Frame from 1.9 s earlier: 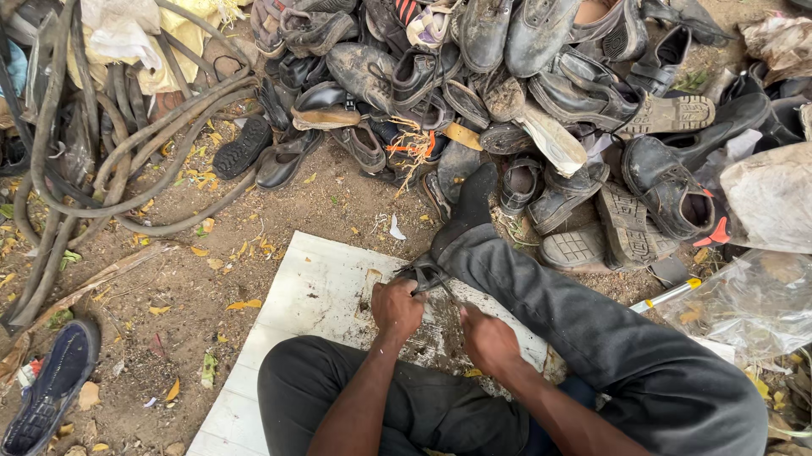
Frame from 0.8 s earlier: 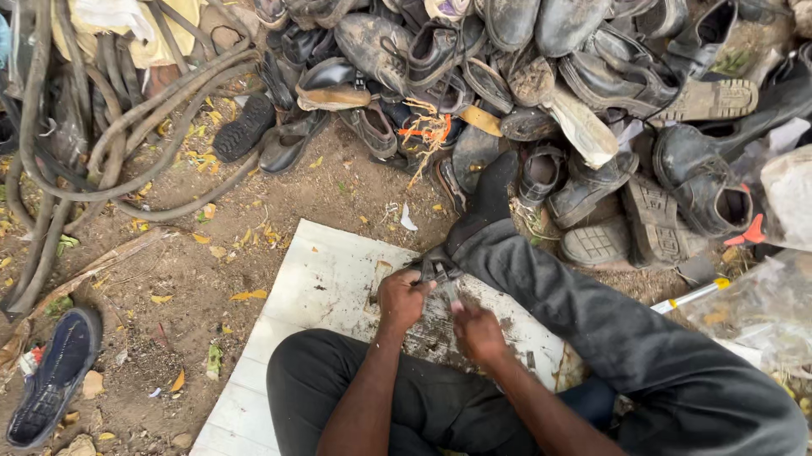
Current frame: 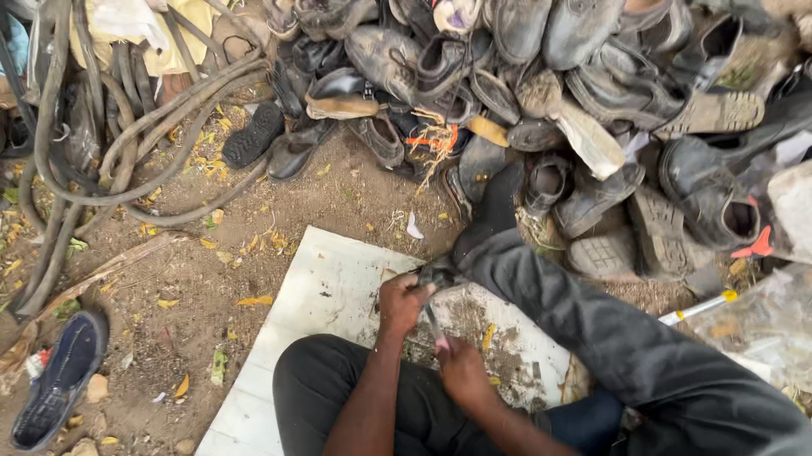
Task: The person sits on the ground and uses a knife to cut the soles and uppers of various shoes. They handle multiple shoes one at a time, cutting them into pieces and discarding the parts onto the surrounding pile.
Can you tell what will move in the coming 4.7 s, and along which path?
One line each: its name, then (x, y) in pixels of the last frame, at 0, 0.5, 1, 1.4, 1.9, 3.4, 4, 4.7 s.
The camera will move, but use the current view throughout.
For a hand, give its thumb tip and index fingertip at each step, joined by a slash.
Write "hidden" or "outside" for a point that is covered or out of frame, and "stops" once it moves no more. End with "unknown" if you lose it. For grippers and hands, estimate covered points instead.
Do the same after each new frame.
pink-handled knife: (435, 329) (434, 335) (460, 323) (479, 344) (483, 361) (486, 339) (499, 353) (471, 298)
black leather shoe: (431, 277) (437, 273) (454, 289) (474, 300) (485, 296) (496, 298) (437, 334) (430, 296)
left hand: (430, 284)/(426, 287) (435, 292)/(428, 287) (464, 306)/(453, 301) (482, 306)/(478, 309) (486, 297)/(491, 302) (491, 332)/(485, 319) (477, 336)/(478, 338) (463, 274)/(459, 266)
right hand: (439, 327)/(438, 329) (438, 348)/(435, 347) (459, 332)/(457, 332) (480, 354)/(481, 353) (484, 369)/(491, 362) (478, 350)/(472, 349) (498, 353)/(499, 351) (469, 310)/(475, 316)

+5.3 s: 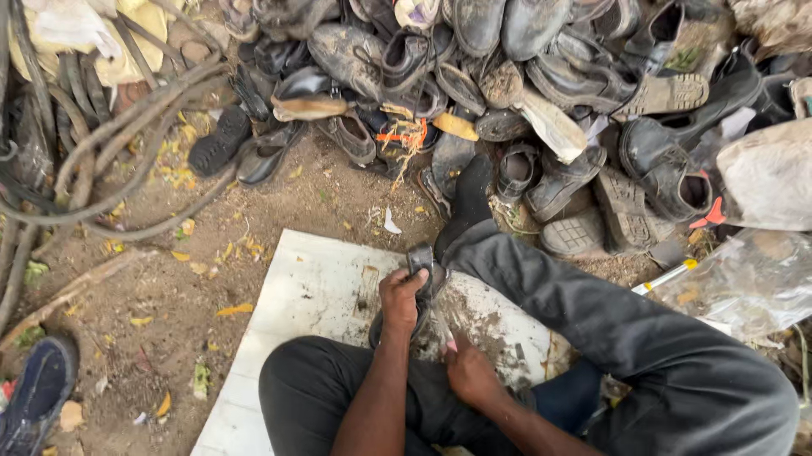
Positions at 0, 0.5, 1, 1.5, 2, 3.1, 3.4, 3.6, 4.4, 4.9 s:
pink-handled knife: (447, 336) (444, 342) (460, 307) (459, 332) (450, 347) hidden hidden hidden hidden (455, 337)
black leather shoe: (412, 291) (416, 290) (438, 263) (434, 261) (437, 277) (414, 277) (416, 289) (403, 287) (386, 272) (359, 286)
dark stitched shoe sole: hidden hidden hidden hidden hidden (447, 285) (445, 301) (445, 296) (441, 303) (441, 303)
left hand: (424, 271)/(424, 273) (419, 260)/(419, 260) (446, 298)/(429, 288) (444, 301)/(433, 297) (450, 301)/(448, 301) (422, 302)/(408, 299) (419, 304)/(404, 307) (411, 307)/(395, 310) (405, 296)/(388, 286) (363, 297)/(352, 296)
right hand: (445, 335)/(452, 322) (442, 368)/(439, 353) (466, 322)/(467, 333) (464, 336)/(467, 341) (455, 356)/(454, 370) (442, 312)/(444, 310) (451, 343)/(449, 338) (448, 345)/(442, 331) (483, 342)/(487, 339) (471, 350)/(474, 358)

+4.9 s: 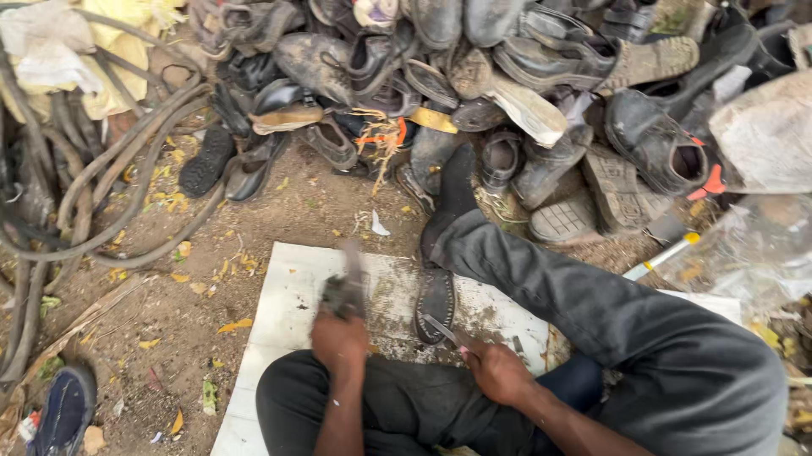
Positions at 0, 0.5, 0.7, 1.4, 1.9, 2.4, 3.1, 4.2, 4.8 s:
pink-handled knife: (447, 334) (483, 318) (463, 288) (452, 306) (449, 318) (466, 281) (455, 251) (715, 333) (482, 314)
small worn brown shoe: (412, 187) (412, 187) (412, 187) (412, 187) (391, 186) (384, 265) (394, 274) (397, 292) hidden
left hand: (350, 302)/(339, 302) (485, 298)/(448, 256) (432, 297)/(422, 306) (267, 260)/(277, 247) (394, 189)/(392, 204) (393, 272)/(377, 269) (416, 292)/(404, 253) (367, 266)/(368, 257) (398, 216)/(382, 195)
right hand: (462, 347)/(467, 354) (483, 330)/(478, 311) (482, 315)/(480, 289) (470, 335)/(468, 311) (470, 344)/(463, 312) (440, 293)/(444, 303) (432, 261)/(434, 267) (563, 296)/(556, 300) (476, 339)/(484, 355)

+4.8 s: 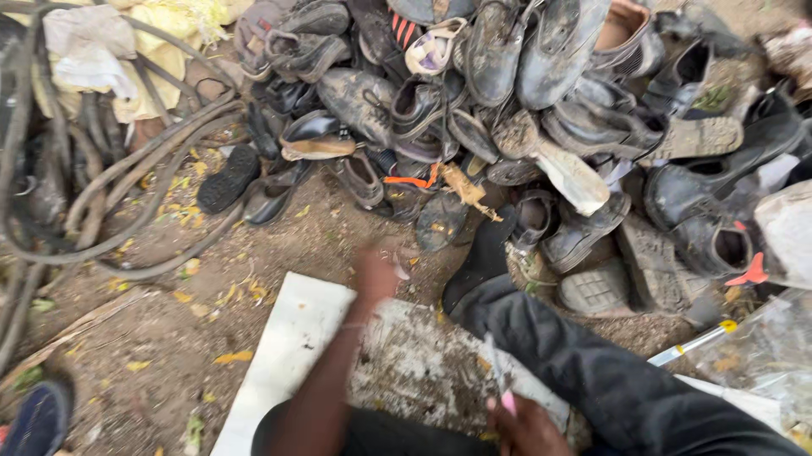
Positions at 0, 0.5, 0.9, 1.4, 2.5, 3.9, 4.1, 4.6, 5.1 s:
pink-handled knife: (500, 377) (499, 369) (450, 369) (494, 354) (443, 383) (457, 374) (450, 383) (458, 354) (504, 388)
gray-green sandal with tan strap: (443, 218) (417, 247) (426, 332) (447, 370) (407, 368) (430, 363) (416, 370) (405, 348) (380, 357)
left hand: (425, 263)/(410, 239) (387, 261)/(387, 250) (418, 341)/(417, 330) (448, 356)/(432, 335) (398, 316)/(401, 332) (461, 373)/(423, 326) (446, 373)/(432, 338) (403, 326)/(403, 307) (384, 321)/(370, 326)
right hand: (492, 405)/(498, 423) (492, 395)/(492, 386) (438, 379)/(444, 338) (468, 355)/(463, 342) (446, 398)/(449, 389) (463, 384)/(474, 381) (462, 392)/(454, 378) (468, 370)/(482, 376) (376, 361)/(393, 331)

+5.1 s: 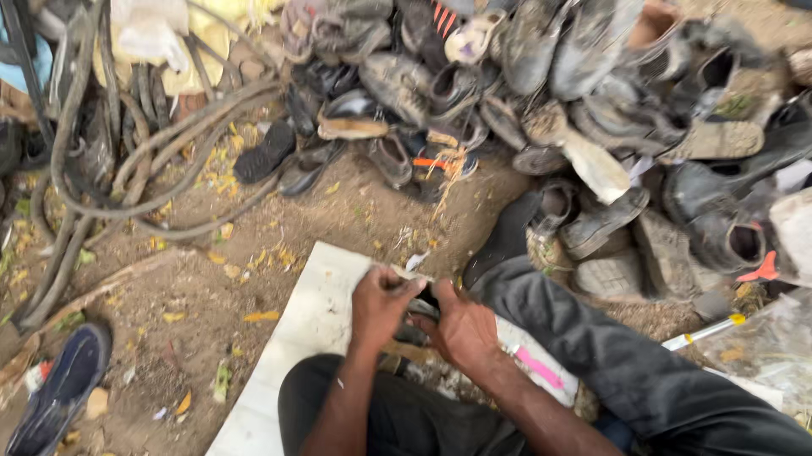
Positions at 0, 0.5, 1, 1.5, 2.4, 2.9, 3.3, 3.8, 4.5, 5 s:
pink-handled knife: (527, 358) (527, 358) (527, 358) (527, 358) (527, 358) (504, 342) (483, 327) (454, 290) (445, 312) (467, 299)
gray-green sandal with tan strap: (417, 310) (422, 308) (426, 306) (411, 311) (425, 309) (417, 318) (420, 310) (419, 307) (414, 304) (429, 294)
left hand: (420, 282)/(405, 288) (416, 260)/(405, 278) (438, 261)/(425, 278) (439, 269)/(407, 276) (437, 291)/(419, 308) (455, 293)/(446, 302) (428, 285)/(425, 280) (425, 288)/(424, 279) (403, 282)/(403, 270) (433, 261)/(424, 283)
right hand: (412, 316)/(429, 290) (431, 345)/(428, 337) (439, 320)/(444, 312) (414, 330)/(414, 322) (455, 350)/(442, 322) (524, 365)/(525, 364) (482, 338)/(480, 336) (457, 308)/(454, 290) (450, 336)/(448, 313) (476, 330)/(478, 309)

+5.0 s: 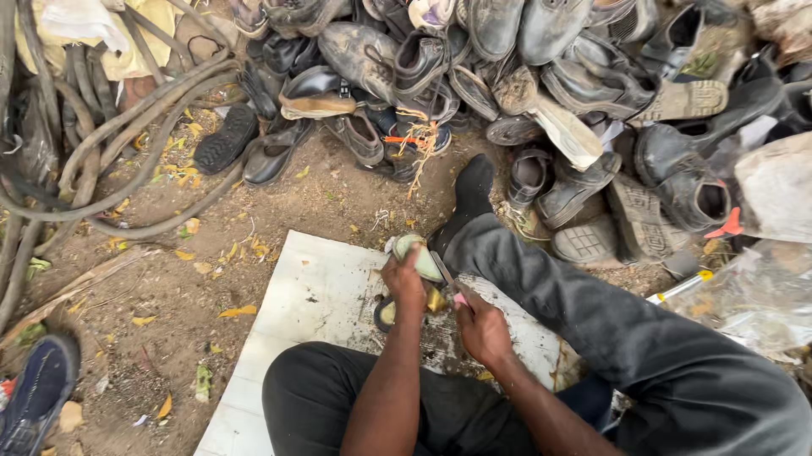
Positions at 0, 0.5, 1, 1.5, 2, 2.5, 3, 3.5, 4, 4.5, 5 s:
pink-handled knife: (448, 279) (437, 283) (436, 298) (439, 297) (465, 278) (452, 295) (440, 295) (458, 318) (448, 340) (439, 362) (500, 336)
gray-green sandal with tan strap: (414, 275) (408, 308) (402, 322) (402, 337) (395, 319) (407, 315) (409, 315) (395, 318) (396, 325) (394, 354) (477, 245)
left hand: (414, 241)/(408, 264) (399, 322)/(395, 320) (389, 328)/(386, 326) (394, 355)/(394, 352) (442, 320)/(444, 306) (434, 322)/(425, 318) (429, 329)/(420, 325) (410, 339)/(403, 335) (409, 347)/(399, 338) (376, 380)/(362, 384) (444, 286)/(442, 270)
right hand: (461, 307)/(462, 286) (451, 305)/(448, 294) (453, 316)/(444, 300) (465, 318)/(453, 302) (478, 299)/(475, 281) (464, 317)/(456, 298) (464, 336)/(459, 317) (480, 340)/(477, 335) (472, 386)/(468, 380) (458, 378)/(444, 356) (517, 362)/(516, 354)

